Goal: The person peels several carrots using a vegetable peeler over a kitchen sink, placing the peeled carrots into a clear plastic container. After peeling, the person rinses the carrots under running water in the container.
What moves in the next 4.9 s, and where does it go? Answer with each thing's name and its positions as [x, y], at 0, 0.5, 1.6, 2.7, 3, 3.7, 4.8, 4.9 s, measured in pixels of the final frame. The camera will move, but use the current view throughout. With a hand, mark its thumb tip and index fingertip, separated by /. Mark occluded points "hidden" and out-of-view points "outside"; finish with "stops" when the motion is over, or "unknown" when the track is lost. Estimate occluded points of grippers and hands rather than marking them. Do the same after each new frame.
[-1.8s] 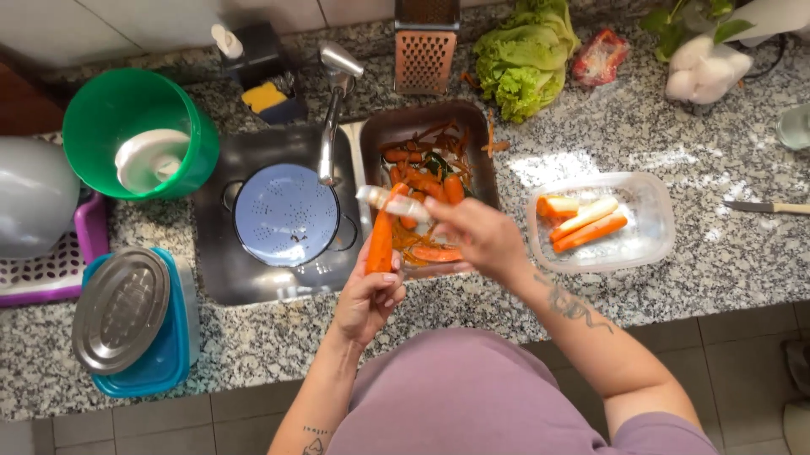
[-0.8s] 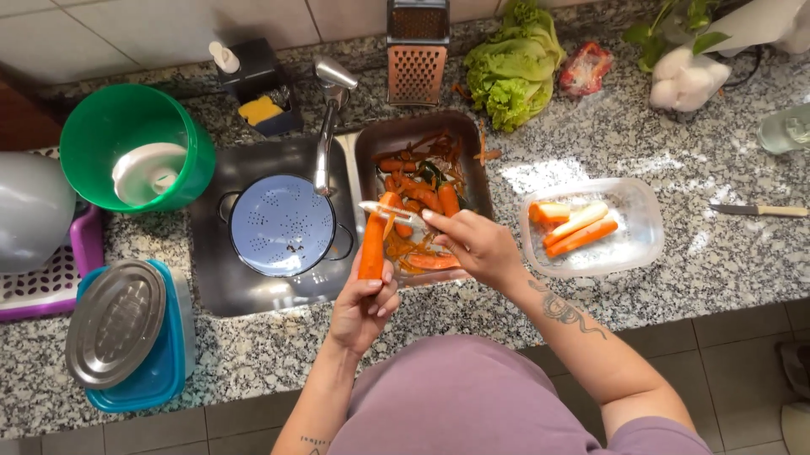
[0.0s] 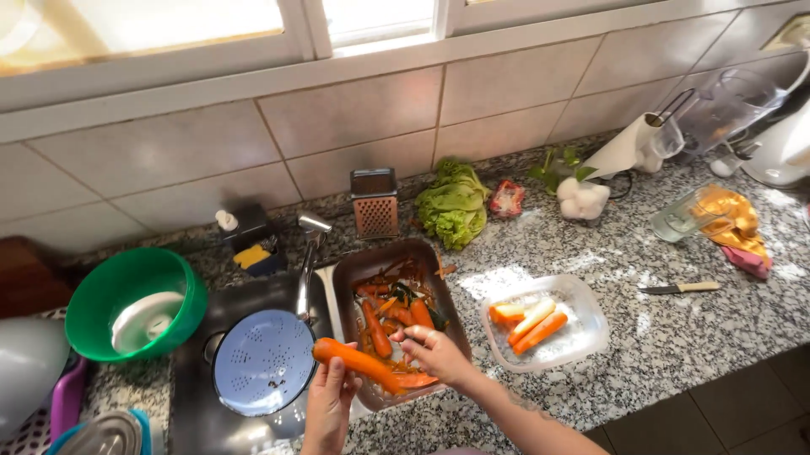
black-handled vegetable peeler: [408, 337] [410, 331] [389, 319] [377, 400] [379, 372] [375, 374] stops
long carrot: [358, 364] [349, 359] [305, 408] [247, 427] [242, 432] [245, 424] [251, 421] [253, 414]
left hand: [338, 359]/[351, 345] [368, 359]/[360, 344] [309, 428]/[315, 406] [245, 443]/[259, 431] [240, 448]/[255, 436] [247, 443]/[264, 425] [247, 434]/[267, 430] [248, 428]/[271, 419]
right hand: [400, 344]/[393, 339] [411, 337]/[400, 324] [393, 335]/[399, 315] [378, 385]/[369, 385] [377, 381]/[388, 372] [374, 395]/[385, 376] stops

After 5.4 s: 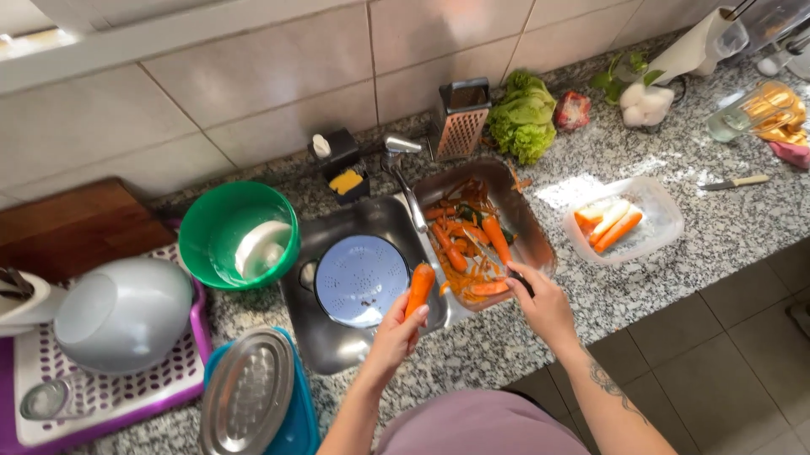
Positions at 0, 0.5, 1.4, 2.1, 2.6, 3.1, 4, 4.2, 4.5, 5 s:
black-handled vegetable peeler: [506, 270] [522, 278] [521, 225] [522, 248] [527, 238] [521, 246] [533, 200] [530, 214] [519, 246] [519, 226]
long carrot: [418, 297] [482, 280] [487, 262] [494, 267] [485, 263] [487, 268] [500, 267] [489, 268] [483, 266] [481, 262]
left hand: [427, 307]/[429, 290] [497, 291]/[483, 270] [494, 270]/[477, 254] [508, 274]/[483, 253] [490, 266]/[486, 260] [497, 271]/[481, 259] [501, 264]/[490, 253] [490, 267]/[482, 259] [482, 267]/[481, 262] [480, 270]/[476, 261]
right hand: [511, 281]/[508, 267] [530, 289]/[524, 269] [531, 235]/[522, 222] [540, 258]/[525, 242] [543, 251]/[530, 232] [535, 256]/[521, 239] [540, 212]/[531, 197] [540, 222]/[529, 208] [533, 254]/[521, 237] [534, 237]/[525, 224]

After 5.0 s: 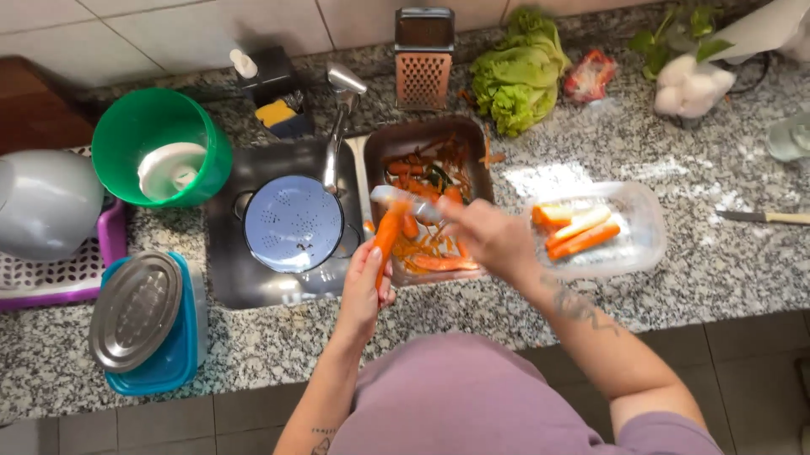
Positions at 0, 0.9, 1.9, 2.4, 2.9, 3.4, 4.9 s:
black-handled vegetable peeler: [433, 211] [444, 212] [464, 197] [469, 189] [466, 195] [462, 197] [460, 206]
long carrot: [385, 240] [383, 247] [389, 257] [397, 251] [394, 248] [401, 251] [401, 267]
left hand: [376, 249]/[385, 236] [379, 249]/[385, 236] [383, 254]/[397, 244] [387, 252]/[393, 239] [400, 256]/[390, 236] [398, 255]/[399, 234] [391, 262]/[409, 243]
right hand: [448, 228]/[440, 210] [451, 228]/[445, 204] [470, 212]/[469, 193] [481, 205]/[476, 181] [475, 212]/[473, 190] [474, 212]/[463, 190] [468, 218]/[463, 202]

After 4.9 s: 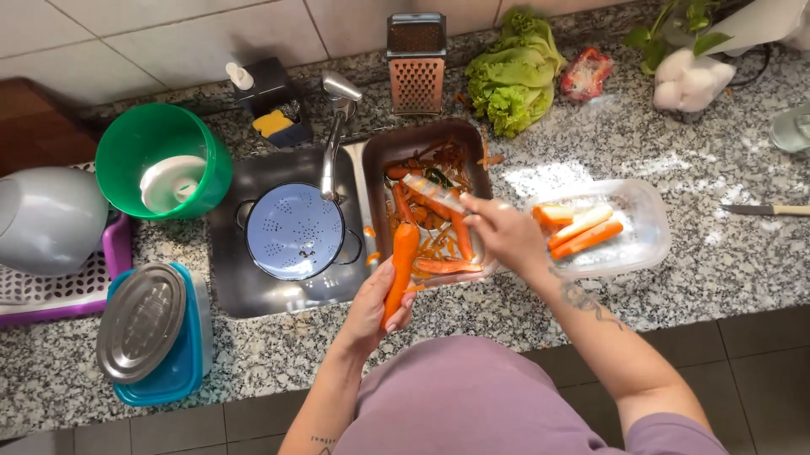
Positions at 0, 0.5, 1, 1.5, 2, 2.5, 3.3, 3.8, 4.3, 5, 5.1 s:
black-handled vegetable peeler: [459, 207] [445, 241] [447, 253] [439, 235] [454, 231] [516, 218] [459, 213] [683, 177] [642, 184] [454, 220] [454, 225]
long carrot: [401, 270] [418, 266] [425, 277] [421, 255] [420, 248] [462, 230] [430, 234] [619, 206] [607, 253] stops
slender unpeeled carrot: [445, 267] [445, 267] [445, 267] [445, 267] [445, 267] [445, 267] [445, 267] [445, 267] [445, 252] [438, 241] [438, 243]
left hand: [390, 266]/[409, 246] [424, 280]/[421, 253] [431, 285]/[434, 263] [426, 265]/[417, 244] [431, 256]/[420, 242] [437, 225]/[443, 239] [436, 202]/[435, 211] [433, 255]/[438, 242] [438, 267]/[438, 248] [426, 257]/[427, 235] [425, 258]/[426, 238]
right hand: [467, 219]/[462, 203] [443, 276]/[450, 246] [437, 289]/[446, 260] [433, 246]/[445, 249] [440, 222]/[435, 218] [479, 213]/[487, 201] [429, 218]/[441, 203] [647, 183]/[653, 182] [628, 197]/[622, 200] [450, 225]/[456, 246] [452, 228]/[460, 255]

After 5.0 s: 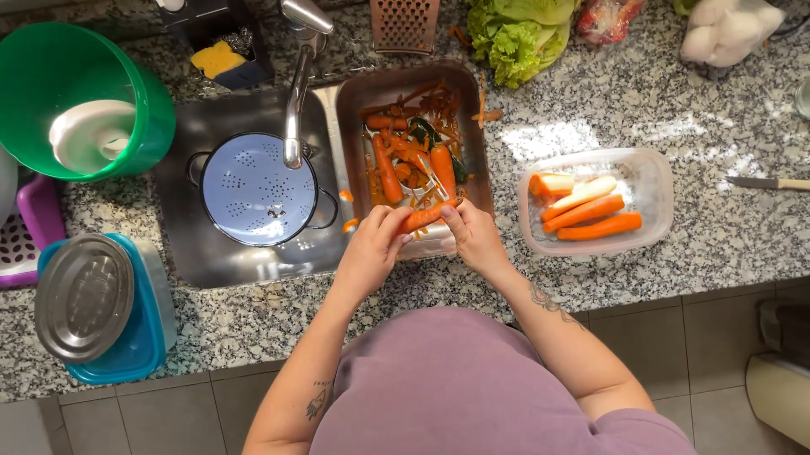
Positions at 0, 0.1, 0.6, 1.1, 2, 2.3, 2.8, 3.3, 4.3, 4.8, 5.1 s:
black-handled vegetable peeler: [443, 193] [443, 197] [459, 222] [486, 196] [441, 209] [434, 204] [445, 207] [491, 162] [589, 133] stops
long carrot: [600, 227] [600, 227] [600, 227] [600, 227] [600, 227] [600, 227] [600, 227] [600, 227] [513, 248] [387, 211] [381, 198]
clear plastic container: [595, 200] [595, 200] [595, 200] [595, 200] [595, 200] [595, 200] [595, 200] [595, 200] [512, 213] [386, 173] [380, 159]
short peeled carrot piece: [551, 185] [551, 185] [551, 185] [551, 185] [551, 185] [551, 185] [551, 185] [551, 185] [483, 184] [346, 143] [342, 130]
peeled carrot: [578, 197] [578, 197] [578, 197] [578, 197] [578, 197] [578, 197] [578, 197] [578, 197] [508, 211] [387, 173] [385, 159]
peeled carrot: [585, 212] [585, 212] [585, 212] [585, 212] [585, 212] [585, 212] [585, 212] [585, 212] [503, 228] [383, 189] [378, 175]
chrome swivel faucet: [296, 104] [296, 104] [296, 104] [296, 104] [296, 104] [296, 104] [296, 104] [296, 104] [299, 105] [354, 109] [349, 101]
left hand: [410, 235]/[412, 210] [409, 235]/[411, 212] [417, 234]/[419, 224] [423, 233]/[410, 202] [435, 247]/[431, 217] [434, 236]/[425, 212] [406, 212]/[413, 212] [426, 218]/[423, 223] [320, 134]/[294, 135] [317, 21]/outside [327, 38]/outside
right hand: [438, 201]/[444, 221] [441, 202]/[447, 230] [434, 216]/[437, 215] [467, 192]/[462, 199] [434, 244]/[445, 229] [434, 221]/[441, 232] [409, 228]/[423, 196] [490, 182]/[491, 162] [566, 242]/[571, 226] [437, 206]/[439, 197] [435, 196]/[438, 181]

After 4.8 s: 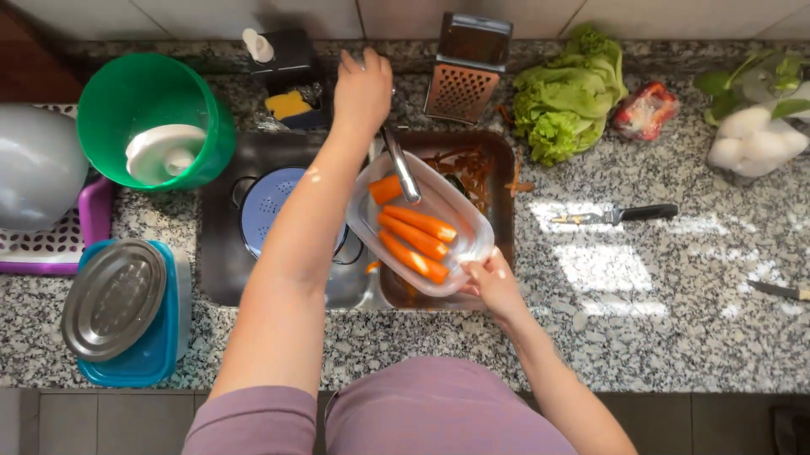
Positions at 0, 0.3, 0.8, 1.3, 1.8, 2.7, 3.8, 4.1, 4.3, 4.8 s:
long carrot: [414, 258] [411, 244] [410, 254] [413, 251] [413, 250] [424, 248] hidden hidden hidden [400, 269]
clear plastic container: [420, 222] [416, 208] [404, 218] [402, 210] [407, 209] [408, 209] [502, 216] [504, 252] [508, 260] [425, 249]
short peeled carrot piece: [386, 188] [384, 176] [363, 188] [359, 185] hidden hidden hidden hidden hidden [411, 254]
peeled carrot: [420, 222] [420, 209] [420, 202] [420, 202] [425, 199] [435, 195] hidden hidden hidden [426, 219]
peeled carrot: [414, 236] [412, 223] [407, 220] [412, 222] [419, 233] [436, 229] hidden hidden hidden [422, 243]
left hand: [379, 79]/[377, 57] [386, 95]/[368, 37] [401, 238]/[402, 197] [416, 232]/[398, 210] [393, 228]/[395, 178] [417, 265]/[437, 199] [531, 258]/[520, 223] [534, 246]/[542, 233] [506, 315]/[514, 231] [403, 277]/[386, 234]
right hand: [464, 261]/[465, 252] [463, 252]/[466, 237] [451, 253]/[460, 231] [451, 244]/[462, 223] [454, 246]/[465, 229] [453, 245]/[465, 228] [491, 288]/[514, 306] [481, 327]/[506, 344] [502, 331]/[521, 350] [456, 301]/[450, 304]

